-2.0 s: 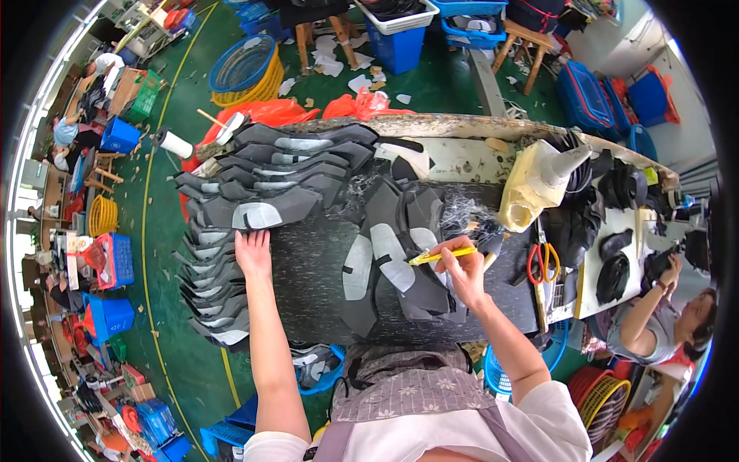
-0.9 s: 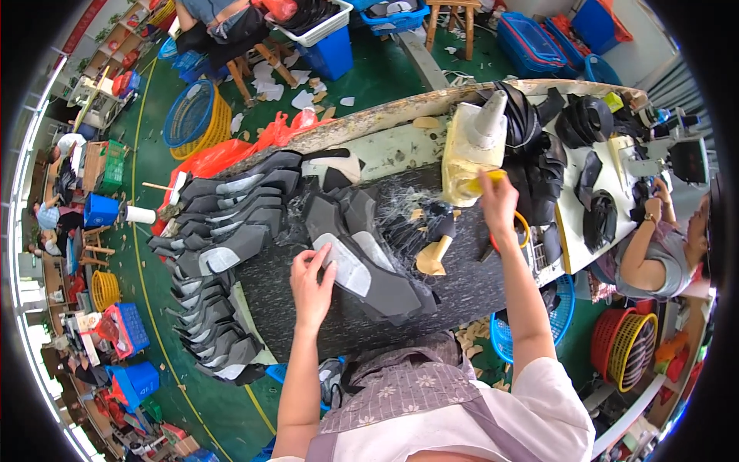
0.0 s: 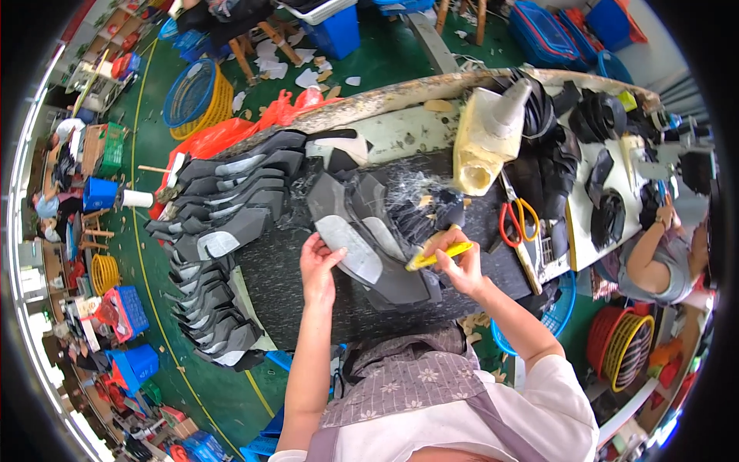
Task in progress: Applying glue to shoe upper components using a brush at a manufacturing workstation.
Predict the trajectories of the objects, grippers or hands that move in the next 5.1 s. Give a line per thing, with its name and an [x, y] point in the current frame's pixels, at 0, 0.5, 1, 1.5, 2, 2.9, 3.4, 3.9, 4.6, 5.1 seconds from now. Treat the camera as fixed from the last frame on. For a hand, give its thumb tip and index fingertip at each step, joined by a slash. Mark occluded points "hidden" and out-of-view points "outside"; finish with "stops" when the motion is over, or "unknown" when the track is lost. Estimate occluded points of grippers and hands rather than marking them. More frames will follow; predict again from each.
yellow glue brush: [439, 255] [376, 260] [387, 243] [453, 232] [513, 181] [431, 279] [377, 253] [413, 213] [494, 184] [373, 216]
gray shoe upper with white patch: [353, 248] [338, 225] [324, 312] [237, 247] [231, 247] [231, 247] [231, 247] [231, 247] hidden hidden
gray shoe upper with white patch: hidden hidden [354, 240] [354, 240] [361, 242] [361, 244] [360, 232] [354, 258] [230, 266] [230, 266]
left hand: [345, 252]/[324, 232] [331, 243]/[324, 221] [320, 308]/[301, 287] [214, 263]/[214, 258] [338, 237]/[326, 216] [348, 243]/[342, 214] [345, 235]/[335, 206] [353, 285]/[324, 249] [217, 287]/[209, 285] [346, 239]/[338, 222]
right hand: [433, 256]/[436, 253] [372, 274]/[380, 262] [383, 247]/[389, 240] [460, 228]/[459, 227] [504, 173]/[501, 182] [422, 286]/[430, 279] [376, 265]/[382, 252] [417, 204]/[417, 208] [486, 181]/[487, 181] [377, 200]/[379, 200]

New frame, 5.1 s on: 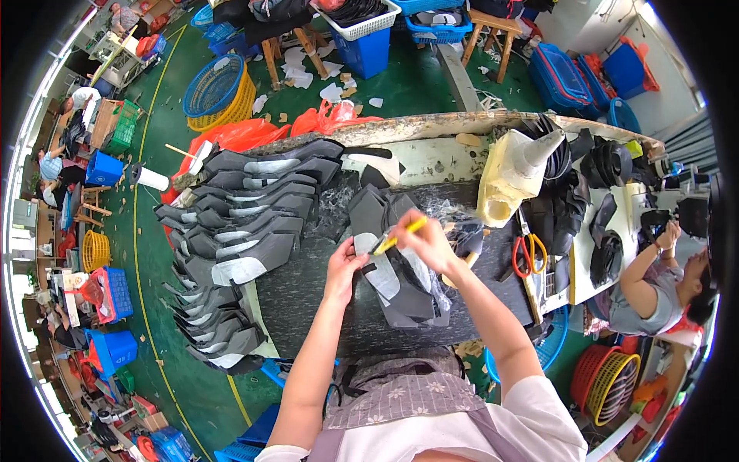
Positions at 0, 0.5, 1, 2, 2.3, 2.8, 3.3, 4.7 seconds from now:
yellow glue brush: [400, 236] [453, 293] [417, 266] [465, 225] [509, 217] [411, 234] [449, 295] [437, 232]
gray shoe upper with white patch: [381, 266] [379, 262] [378, 262] [244, 286] [245, 291] [245, 291] [245, 291] hidden
gray shoe upper with white patch: hidden hidden hidden [386, 267] [386, 267] [391, 260] [394, 259] [205, 308]
left hand: [367, 256]/[358, 238] [371, 258]/[349, 233] [359, 255]/[351, 236] [234, 301]/[213, 301] [348, 273]/[339, 256] [373, 255]/[363, 237] [377, 260]/[369, 240] [354, 319]/[340, 290]
right hand: [406, 221]/[407, 222] [448, 292]/[453, 290] [413, 266]/[418, 265] [479, 223]/[473, 224] [506, 215]/[509, 216] [415, 222]/[418, 223] [443, 290]/[450, 287] [439, 225]/[439, 227]

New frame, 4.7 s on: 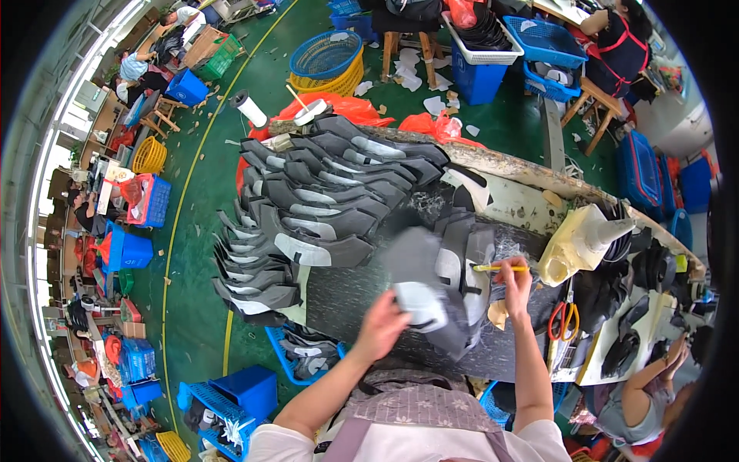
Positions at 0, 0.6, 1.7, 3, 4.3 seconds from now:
yellow glue brush: [501, 268] [449, 273] [377, 272] [575, 284] [470, 268]
gray shoe upper with white patch: [423, 298] [341, 300] [309, 257] [312, 264] [312, 264]
gray shoe upper with white patch: hidden [443, 286] [443, 286] [436, 276] [438, 272]
left hand: [404, 316]/[401, 284] [327, 313]/[315, 284] [291, 264]/[279, 251] [423, 278]/[426, 260] [426, 268]/[427, 238]
right hand: [506, 262]/[504, 264] [444, 279]/[450, 274] [367, 275]/[383, 286] [574, 279]/[570, 281] [479, 263]/[473, 266]

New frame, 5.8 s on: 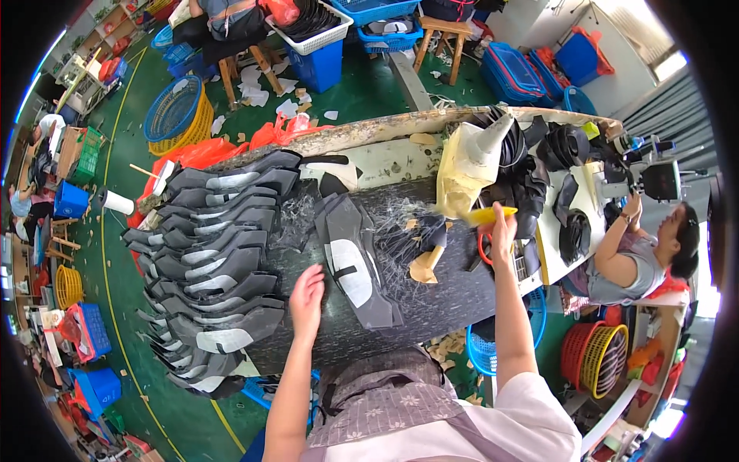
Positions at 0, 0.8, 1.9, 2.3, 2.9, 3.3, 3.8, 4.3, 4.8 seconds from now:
yellow glue brush: [490, 215] [383, 238] [410, 303] [411, 264] [442, 214] [371, 238] [430, 262] [413, 311] [414, 311]
gray shoe upper with white patch: [353, 269] [355, 273] [338, 274] [235, 358] [223, 358] stops
gray shoe upper with white patch: hidden hidden hidden [361, 274] [361, 274] [371, 275] [364, 275] [347, 279] [348, 289]
left hand: [317, 287]/[312, 271] [343, 267]/[332, 247] [330, 285]/[325, 263] [228, 372]/[210, 361] [331, 276]/[321, 258] [346, 257]/[335, 244] [345, 280]/[336, 263] [319, 268]/[314, 256] [344, 303]/[336, 287]
right hand: [493, 203]/[487, 210] [383, 233]/[381, 236] [404, 302]/[404, 296] [415, 256]/[412, 259] [448, 204]/[443, 212] [369, 221]/[376, 231] [433, 252]/[424, 258] [404, 310]/[408, 304] [413, 309]/[416, 306]

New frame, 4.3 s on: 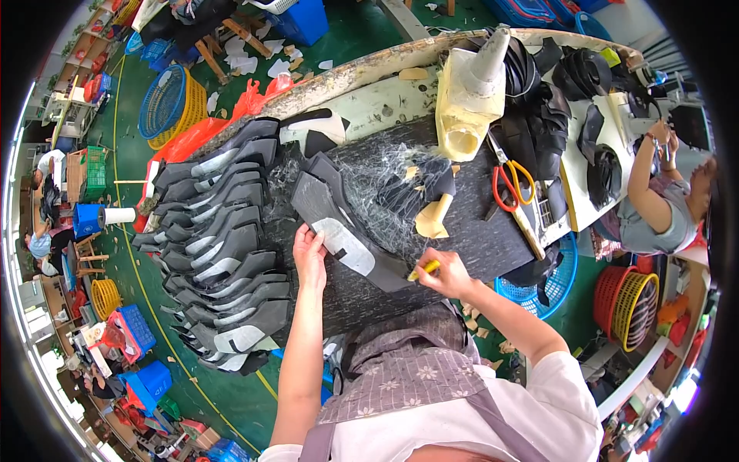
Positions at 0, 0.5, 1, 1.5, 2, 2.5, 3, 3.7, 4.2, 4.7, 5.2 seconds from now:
yellow glue brush: [424, 270] [426, 269] [499, 127] [356, 187] [352, 195] [492, 150] [423, 269] [324, 159] [350, 126] [480, 126] [469, 134]
gray shoe upper with white patch: [346, 243] [344, 256] [249, 343] [244, 347] [244, 347] [244, 347] [244, 347] [244, 347] hidden hidden hidden
gray shoe upper with white patch: [314, 230] [314, 230] [314, 230] [314, 230] [346, 231] [339, 238] [342, 234] [341, 239] [244, 360] stops
left hand: [320, 233]/[313, 221] [345, 270]/[335, 254] [235, 357]/[227, 352] [278, 311]/[264, 302] [338, 237]/[336, 225] [346, 246]/[338, 226] [338, 228]/[328, 209] [346, 245]/[337, 224] [247, 366]/[238, 359] [303, 383]/[299, 378] [354, 385]/[353, 383]
right hand: [413, 270]/[418, 263] [422, 269]/[425, 265] [484, 128]/[486, 130] [345, 182]/[351, 182] [346, 194]/[353, 192] [481, 146]/[478, 151] [409, 267]/[416, 261] [336, 163]/[313, 162] [347, 145]/[338, 135] [481, 125]/[482, 119] [348, 223]/[331, 205]

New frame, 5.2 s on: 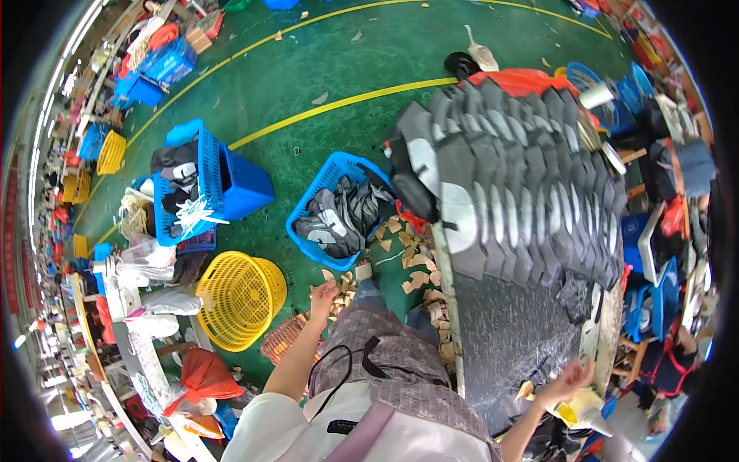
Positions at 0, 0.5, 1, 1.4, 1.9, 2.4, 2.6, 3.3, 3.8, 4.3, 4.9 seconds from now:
stack of gray shoe uppers: [179, 171] [179, 171] [179, 171] [179, 171] [185, 162] [165, 146] [177, 141] [457, 198] [470, 344] [524, 333] [533, 352]
left hand: [335, 290]/[334, 286] [261, 295]/[262, 292] [237, 301]/[235, 300] [192, 203]/[189, 201] [202, 171]/[202, 182] [181, 168]/[191, 169] [185, 178]/[200, 172] [364, 176]/[390, 188] [425, 295]/[440, 292] [504, 328]/[513, 297] [510, 386]/[523, 305]
right hand: [568, 363]/[585, 360] [379, 259]/[375, 242] [279, 189]/[272, 180] [199, 161]/[195, 154] [212, 162]/[195, 150] [178, 161]/[181, 144] [188, 166]/[200, 146] [424, 317]/[441, 279] [457, 391]/[451, 367] [500, 356]/[509, 345] [515, 360]/[522, 338]

